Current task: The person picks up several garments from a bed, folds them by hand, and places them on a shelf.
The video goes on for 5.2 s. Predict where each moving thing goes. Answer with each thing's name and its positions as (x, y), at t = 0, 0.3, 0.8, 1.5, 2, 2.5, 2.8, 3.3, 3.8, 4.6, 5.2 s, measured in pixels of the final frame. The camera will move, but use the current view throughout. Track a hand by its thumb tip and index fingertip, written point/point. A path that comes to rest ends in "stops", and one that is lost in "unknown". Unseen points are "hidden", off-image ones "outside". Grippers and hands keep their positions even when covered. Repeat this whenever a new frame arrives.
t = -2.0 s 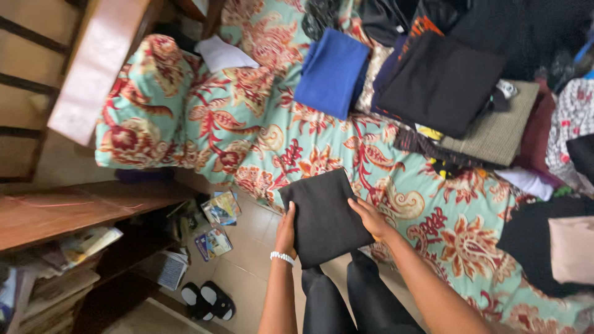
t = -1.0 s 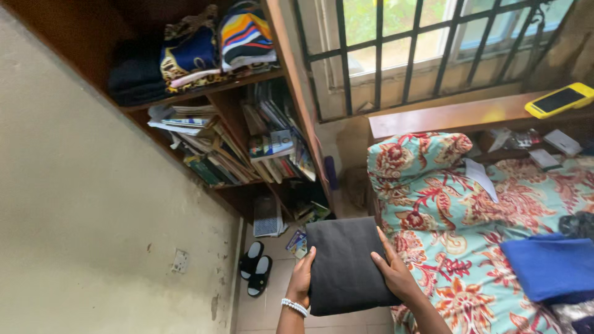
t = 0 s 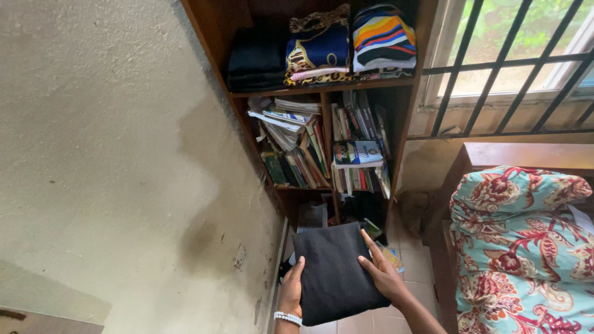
folded black garment: (337, 273) (324, 278) (304, 253) (301, 188) (287, 147) (270, 89) (258, 55) (255, 59) (262, 60) (255, 58) (254, 53)
left hand: (301, 257)/(313, 260) (286, 265)/(293, 266) (268, 241)/(277, 244) (271, 169)/(279, 175) (258, 125)/(266, 131) (238, 65)/(248, 70) (228, 31)/(238, 38) (229, 40)/(224, 31) (246, 33)/(243, 25) (237, 32)/(237, 30) (236, 48)/(235, 41)
right hand: (359, 257)/(364, 232) (340, 259)/(344, 234) (316, 230)/(320, 206) (316, 165)/(320, 149) (303, 127)/(313, 107) (285, 72)/(297, 47) (270, 40)/(284, 16) (262, 52)/(270, 37) (250, 37)/(250, 24) (243, 48)/(253, 33) (253, 66)/(255, 49)

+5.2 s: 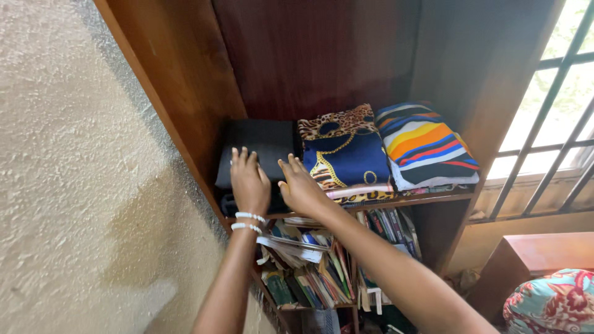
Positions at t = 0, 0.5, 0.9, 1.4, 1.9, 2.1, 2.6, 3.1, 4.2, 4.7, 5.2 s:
left hand: (257, 165)/(253, 154) (334, 242)/(328, 224) (380, 306)/(377, 292) (442, 323)/(447, 312) outside outside outside outside unknown
right hand: (282, 184)/(282, 160) (342, 243)/(331, 226) (391, 306)/(380, 295) (465, 329)/(449, 318) outside outside outside outside unknown

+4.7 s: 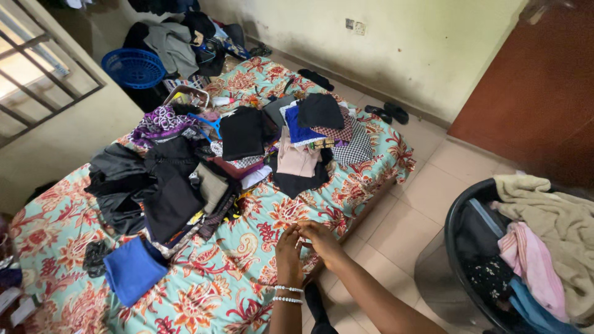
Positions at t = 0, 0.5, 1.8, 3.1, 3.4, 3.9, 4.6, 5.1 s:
pink checkered trousers: (338, 129) (338, 129) (338, 129) (343, 127) (345, 118) (335, 116) (321, 116) (298, 140)
left hand: (294, 233)/(296, 224) (290, 183)/(290, 174) (299, 145)/(304, 144) (323, 139)/(320, 142) (323, 126)/(320, 131) (315, 117)/(313, 120) (315, 105)/(310, 105) (280, 134)/(278, 135)
right hand: (303, 229)/(297, 226) (296, 180)/(292, 177) (308, 139)/(303, 141) (348, 137)/(354, 139) (348, 124)/(350, 127) (344, 118)/(342, 122) (343, 118)/(343, 134) (330, 131)/(317, 146)

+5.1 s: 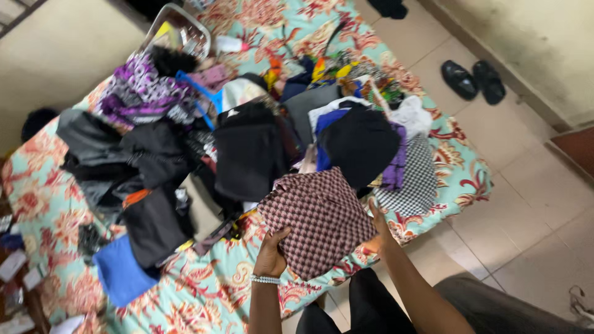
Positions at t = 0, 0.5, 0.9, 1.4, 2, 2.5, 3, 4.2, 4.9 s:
pink checkered trousers: (317, 221) (240, 284) (248, 275) (257, 267) (224, 282) (223, 285) (214, 288) (210, 297) (221, 285)
left hand: (287, 230)/(287, 213) (221, 294)/(229, 279) (238, 285)/(230, 274) (258, 288)/(261, 283) (218, 301)/(222, 290) (201, 310)/(198, 307) (207, 294)/(205, 290) (283, 265)/(277, 253) (221, 312)/(202, 296)
right hand: (374, 197)/(348, 204) (285, 261)/(285, 251) (281, 258)/(291, 243) (285, 265)/(300, 252) (213, 320)/(216, 304) (279, 250)/(285, 235) (279, 261)/(289, 247) (283, 273)/(288, 261) (269, 268)/(269, 260)

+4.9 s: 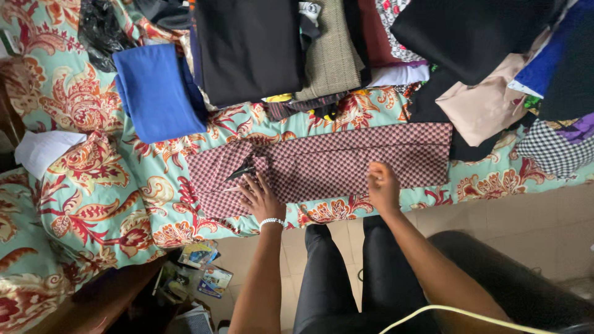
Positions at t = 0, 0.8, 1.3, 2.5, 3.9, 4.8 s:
pink checkered trousers: (316, 167) (277, 156) (247, 159) (259, 167) (286, 177) (306, 173)
left hand: (272, 200)/(256, 172) (216, 181)/(200, 159) (146, 199)/(137, 194) (157, 198)/(156, 193) (245, 187)/(246, 182) (394, 195)/(392, 166)
right hand: (368, 173)/(372, 165) (231, 155)/(235, 148) (162, 193)/(161, 164) (336, 175)/(330, 160) (435, 165)/(443, 152) (442, 174)/(445, 172)

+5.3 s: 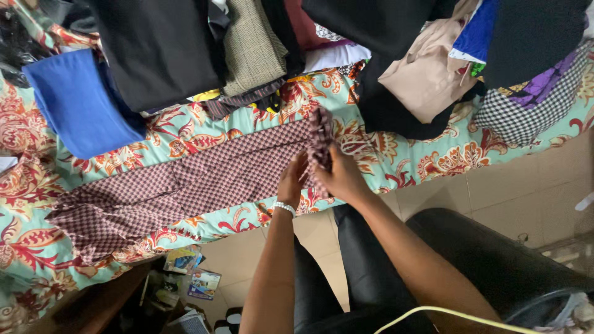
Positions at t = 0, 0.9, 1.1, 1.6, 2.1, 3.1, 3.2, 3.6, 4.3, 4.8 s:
pink checkered trousers: (206, 179) (166, 179) (173, 172) (96, 177) (92, 201) (188, 174) (192, 174) (204, 171) (203, 172) (203, 177)
left hand: (297, 160)/(303, 151) (143, 222)/(131, 233) (93, 239)/(89, 247) (41, 233)/(36, 225) (86, 249)/(58, 234) (188, 203)/(155, 174) (196, 207)/(162, 174) (189, 195)/(174, 170) (199, 185)/(176, 163) (124, 192)/(119, 183)
right hand: (314, 165)/(325, 150) (225, 180)/(221, 154) (121, 209)/(109, 185) (28, 197)/outside (65, 193)/(43, 189) (223, 165)/(224, 153) (234, 165)/(233, 155) (251, 167)/(248, 159) (227, 179)/(225, 167) (222, 182)/(224, 171)

